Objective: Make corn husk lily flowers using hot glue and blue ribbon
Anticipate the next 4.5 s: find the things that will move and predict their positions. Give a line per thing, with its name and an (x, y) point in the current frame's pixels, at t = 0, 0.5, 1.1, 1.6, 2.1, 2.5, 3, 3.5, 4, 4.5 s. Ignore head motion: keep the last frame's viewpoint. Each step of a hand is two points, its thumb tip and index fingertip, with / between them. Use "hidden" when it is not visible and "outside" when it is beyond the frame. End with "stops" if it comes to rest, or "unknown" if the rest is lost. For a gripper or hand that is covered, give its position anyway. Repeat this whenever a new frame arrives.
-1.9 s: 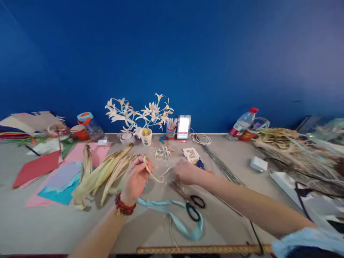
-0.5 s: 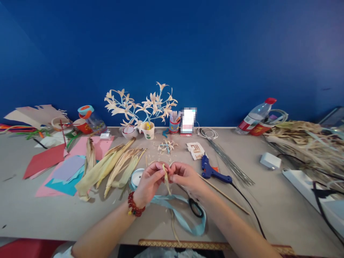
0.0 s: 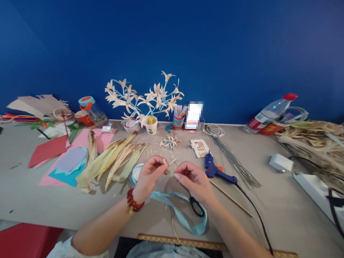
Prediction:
thin corn husk strip: (167, 171) (170, 170) (170, 171) (171, 172) (170, 173) (171, 172) (170, 173) (174, 191) (172, 193) (175, 178)
left hand: (167, 165)/(165, 165) (170, 169)/(171, 163) (166, 166)/(170, 165) (168, 167)/(170, 167) (168, 168)/(172, 168) (169, 169)/(172, 169) (170, 169)/(172, 170) (176, 178)/(176, 181) (177, 182)/(175, 183) (175, 177)/(175, 180)
right hand: (175, 175)/(176, 175) (175, 176)/(173, 175) (175, 177)/(174, 177) (176, 177)/(175, 178) (176, 177)/(174, 178) (175, 175)/(174, 177) (173, 174)/(174, 176) (182, 174)/(174, 167) (177, 177)/(176, 180) (176, 171)/(179, 176)

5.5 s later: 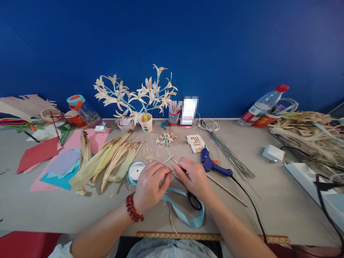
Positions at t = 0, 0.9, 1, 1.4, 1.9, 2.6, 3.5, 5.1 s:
thin corn husk strip: (171, 173) (172, 173) (172, 173) (171, 172) (166, 166) (166, 167) (164, 165) (165, 164)
blue hot glue gun: (210, 163) (210, 163) (210, 163) (210, 163) (209, 163) (229, 148) (192, 184) (193, 185)
left hand: (169, 175)/(173, 175) (170, 173)/(170, 179) (169, 172)/(170, 179) (168, 171)/(168, 177) (164, 168)/(164, 174) (163, 169)/(166, 172) (164, 164)/(162, 170) (164, 165)/(163, 171)
right hand: (174, 165)/(182, 177) (173, 166)/(176, 172) (173, 166)/(176, 171) (173, 166)/(174, 168) (221, 172)/(213, 161) (230, 155)/(221, 154) (185, 191)/(184, 187) (188, 189)/(187, 187)

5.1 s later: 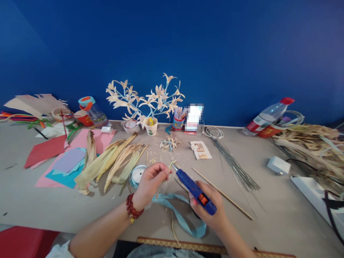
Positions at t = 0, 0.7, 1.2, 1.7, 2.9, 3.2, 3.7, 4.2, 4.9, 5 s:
thin corn husk strip: (170, 169) (171, 168) (186, 190) (190, 199) (182, 191) (180, 190) (183, 193) (184, 194) (188, 203) (188, 203)
blue hot glue gun: (197, 192) (201, 192) (201, 182) (201, 171) (179, 164) (179, 163) (183, 167) (182, 171) (189, 182) (189, 182)
translucent glue stick: hidden hidden hidden hidden (193, 100) (220, 171) (222, 191) (221, 190) (226, 205) (226, 204)
left hand: (169, 170)/(168, 175) (169, 169)/(167, 175) (184, 188)/(185, 192) (190, 199)/(187, 199) (181, 191)/(181, 194) (179, 191)/(178, 194) (181, 195)/(179, 198) (180, 196)/(180, 201) (181, 202)/(186, 205) (181, 202)/(185, 207)

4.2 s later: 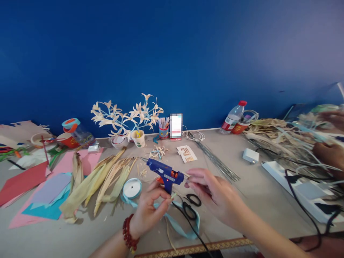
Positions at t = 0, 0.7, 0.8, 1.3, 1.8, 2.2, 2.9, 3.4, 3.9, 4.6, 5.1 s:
thin corn husk strip: (172, 196) (177, 204) (176, 203) (176, 202) (176, 201) (176, 201) (177, 201) (177, 202) (178, 202) (155, 184) (152, 188)
blue hot glue gun: (167, 174) (174, 183) (174, 183) (172, 181) (174, 180) (174, 180) (174, 180) (175, 180) (174, 176) (184, 169) (185, 178)
translucent glue stick: (198, 183) (204, 195) (204, 195) (204, 193) (203, 189) (204, 189) (202, 190) (203, 189) (217, 195) (218, 180) (220, 184)
left hand: (169, 198)/(169, 203) (171, 204)/(174, 206) (170, 204)/(174, 207) (171, 202)/(173, 208) (172, 202)/(174, 206) (171, 202)/(174, 206) (172, 203)/(173, 207) (172, 205)/(174, 208) (179, 204)/(178, 209) (158, 176)/(158, 181) (156, 174)/(155, 177)
right hand: (193, 183)/(188, 174) (197, 191)/(203, 199) (195, 192)/(201, 199) (194, 191)/(199, 198) (192, 190)/(198, 198) (192, 190)/(200, 201) (191, 188)/(199, 201) (190, 187)/(199, 198) (184, 192)/(178, 180) (184, 174)/(181, 174) (186, 184)/(184, 188)

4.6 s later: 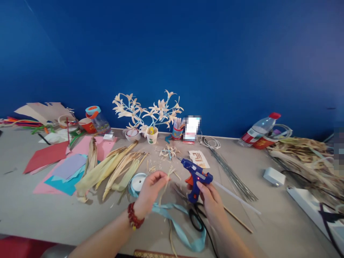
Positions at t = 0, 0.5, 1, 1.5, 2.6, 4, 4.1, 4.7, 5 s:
thin corn husk strip: (165, 185) (162, 188) (161, 189) (161, 188) (161, 189) (161, 188) (161, 187) (165, 199) (164, 198)
blue hot glue gun: (197, 176) (198, 186) (196, 187) (196, 188) (196, 190) (197, 192) (200, 192) (210, 178) (207, 179)
translucent glue stick: (236, 197) (241, 202) (239, 202) (244, 210) (249, 216) (255, 225) (259, 227) (214, 205) (200, 204)
left hand: (169, 178)/(169, 183) (168, 175)/(166, 178) (168, 175)/(167, 180) (168, 175)/(167, 180) (169, 176)/(166, 181) (168, 177)/(166, 182) (168, 177)/(166, 182) (173, 185)/(169, 193) (173, 187)/(169, 196)
right hand: (197, 181)/(192, 180) (199, 192)/(195, 196) (196, 192)/(192, 196) (196, 194)/(191, 200) (196, 198)/(191, 199) (199, 201)/(194, 192) (201, 201)/(197, 191) (213, 184)/(213, 180) (214, 186)/(212, 180)

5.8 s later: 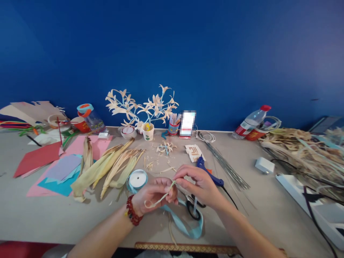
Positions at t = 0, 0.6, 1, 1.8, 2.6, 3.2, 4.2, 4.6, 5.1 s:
thin corn husk strip: (163, 197) (172, 191) (169, 189) (164, 190) (160, 187) (160, 185) (160, 183) (158, 185) (158, 186)
small corn husk flower piece: hidden hidden hidden hidden hidden hidden (164, 153) (163, 166) (162, 168)
left hand: (171, 188)/(169, 195) (176, 187)/(173, 190) (172, 183)/(170, 187) (168, 180)/(167, 185) (162, 177)/(163, 180) (162, 176)/(162, 179) stops
right hand: (177, 179)/(175, 183) (180, 178)/(181, 184) (175, 175)/(176, 180) (171, 174)/(173, 178) (161, 148)/(160, 149) (158, 149)/(157, 150) (166, 154)/(166, 155) (169, 167)/(166, 169) (166, 168)/(164, 171)

